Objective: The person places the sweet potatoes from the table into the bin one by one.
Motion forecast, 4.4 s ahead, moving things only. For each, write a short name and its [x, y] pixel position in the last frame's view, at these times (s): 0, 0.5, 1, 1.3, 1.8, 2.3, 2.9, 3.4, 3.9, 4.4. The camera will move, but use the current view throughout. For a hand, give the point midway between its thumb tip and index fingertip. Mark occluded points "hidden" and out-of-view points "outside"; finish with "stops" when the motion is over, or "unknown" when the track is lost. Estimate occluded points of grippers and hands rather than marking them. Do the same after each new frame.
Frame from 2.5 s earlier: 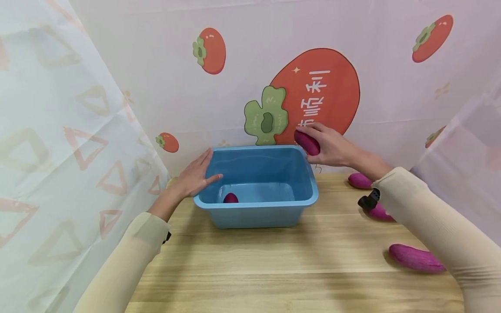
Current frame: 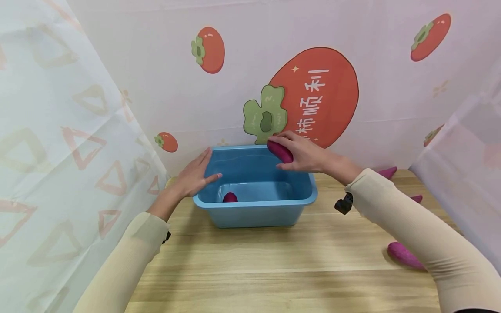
short dark purple sweet potato: [280, 151] [251, 185] stops
right hand: [274, 155] [274, 154] [277, 155] [279, 155] [286, 157] [294, 160] [304, 163] [312, 167] [321, 172] [329, 176]

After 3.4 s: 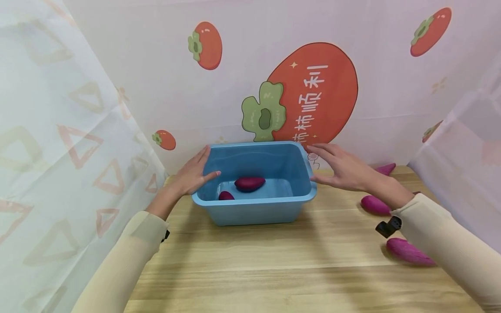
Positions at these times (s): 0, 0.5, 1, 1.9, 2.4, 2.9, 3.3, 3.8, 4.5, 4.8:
right hand: [311, 165] [320, 170] [329, 174] [343, 189] [352, 200] [362, 207] [367, 214] [372, 221] [382, 231] [388, 233]

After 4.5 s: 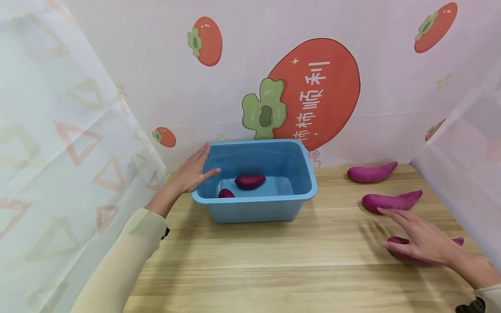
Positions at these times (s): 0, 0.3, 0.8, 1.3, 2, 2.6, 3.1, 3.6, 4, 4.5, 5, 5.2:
long magenta sweet potato: [421, 251] [421, 251] [421, 251] [421, 251] [421, 251] [421, 251] [422, 251] [421, 250] [421, 249] [420, 247] [421, 241] [418, 238]
right hand: [383, 230] [389, 233] [396, 238] [398, 244] [396, 248] [395, 252] [395, 253] [397, 253] [397, 251] [396, 248] [396, 241] [394, 238]

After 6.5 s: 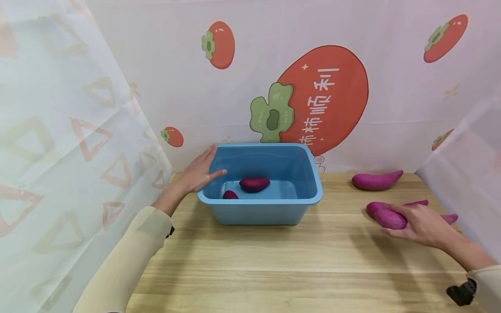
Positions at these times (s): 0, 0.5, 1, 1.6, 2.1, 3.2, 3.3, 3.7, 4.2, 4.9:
long magenta sweet potato: [411, 221] [404, 214] [400, 209] [396, 201] [392, 196] [385, 187] [384, 185] [379, 181] [371, 174] [355, 165]
right hand: [386, 222] [380, 217] [375, 211] [370, 204] [367, 199] [359, 192] [358, 192] [354, 188] [346, 182] [330, 175]

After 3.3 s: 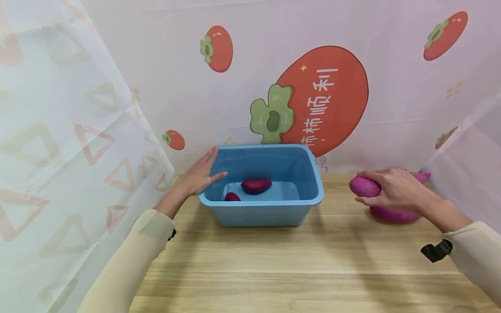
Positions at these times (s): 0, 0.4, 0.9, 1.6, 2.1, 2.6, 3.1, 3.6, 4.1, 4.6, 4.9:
long magenta sweet potato: [386, 185] [380, 180] [372, 174] [355, 165] [341, 162] [328, 159] [314, 156] [302, 158] [290, 157] [282, 158] [281, 159]
right hand: [360, 192] [355, 188] [347, 183] [330, 175] [317, 172] [304, 172] [291, 171] [278, 172] [267, 172] [259, 170] [256, 170]

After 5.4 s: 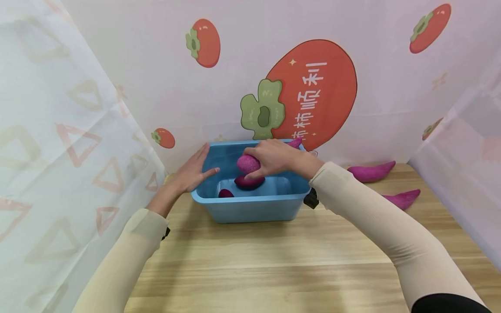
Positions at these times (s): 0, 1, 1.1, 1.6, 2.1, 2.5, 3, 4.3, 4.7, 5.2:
long magenta sweet potato: [267, 157] [263, 185] stops
right hand: [245, 170] [243, 163] [243, 162] [251, 157] [261, 154] [271, 153] [281, 152] [312, 154] [321, 156] [329, 159]

